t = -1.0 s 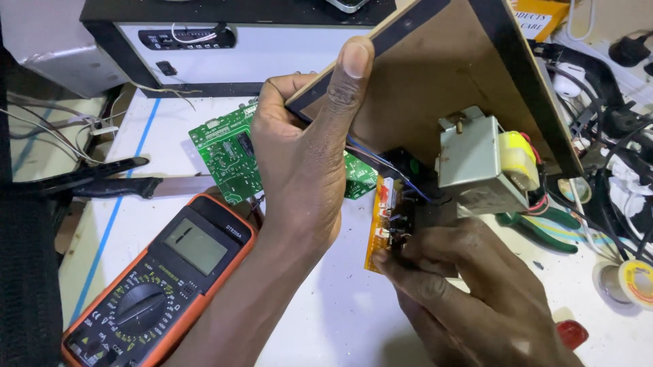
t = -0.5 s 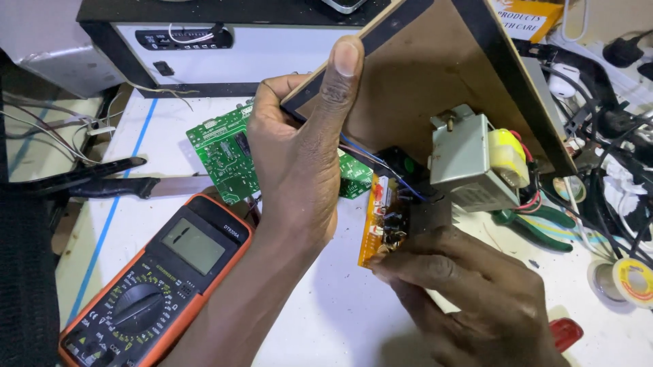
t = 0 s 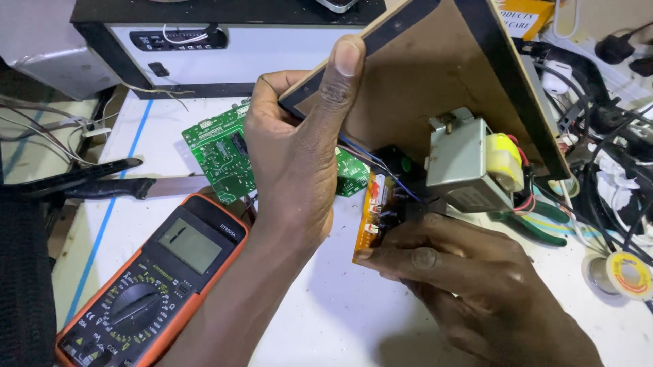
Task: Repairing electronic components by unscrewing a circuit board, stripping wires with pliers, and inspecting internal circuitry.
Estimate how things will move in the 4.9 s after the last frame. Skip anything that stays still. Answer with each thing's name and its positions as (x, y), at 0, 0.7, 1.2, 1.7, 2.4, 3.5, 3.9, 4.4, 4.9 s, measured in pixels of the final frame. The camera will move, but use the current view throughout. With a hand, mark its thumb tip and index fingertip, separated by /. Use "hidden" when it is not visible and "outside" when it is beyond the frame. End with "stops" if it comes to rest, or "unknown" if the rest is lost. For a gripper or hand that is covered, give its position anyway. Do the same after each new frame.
left hand: (346, 54)/(316, 91) (348, 55)/(320, 95) (344, 55)/(317, 94) (346, 54)/(319, 95) (350, 56)/(318, 95) (330, 57)/(317, 84) (328, 59)/(316, 82) (328, 57)/(311, 97) (326, 62)/(304, 116)
right hand: (400, 275)/(361, 256) (381, 267)/(368, 265) (385, 268)/(371, 273) (385, 260)/(369, 264) (391, 259)/(358, 253) (383, 246)/(363, 247) (380, 246)/(361, 246) (396, 244)/(366, 248) (392, 251)/(373, 248)

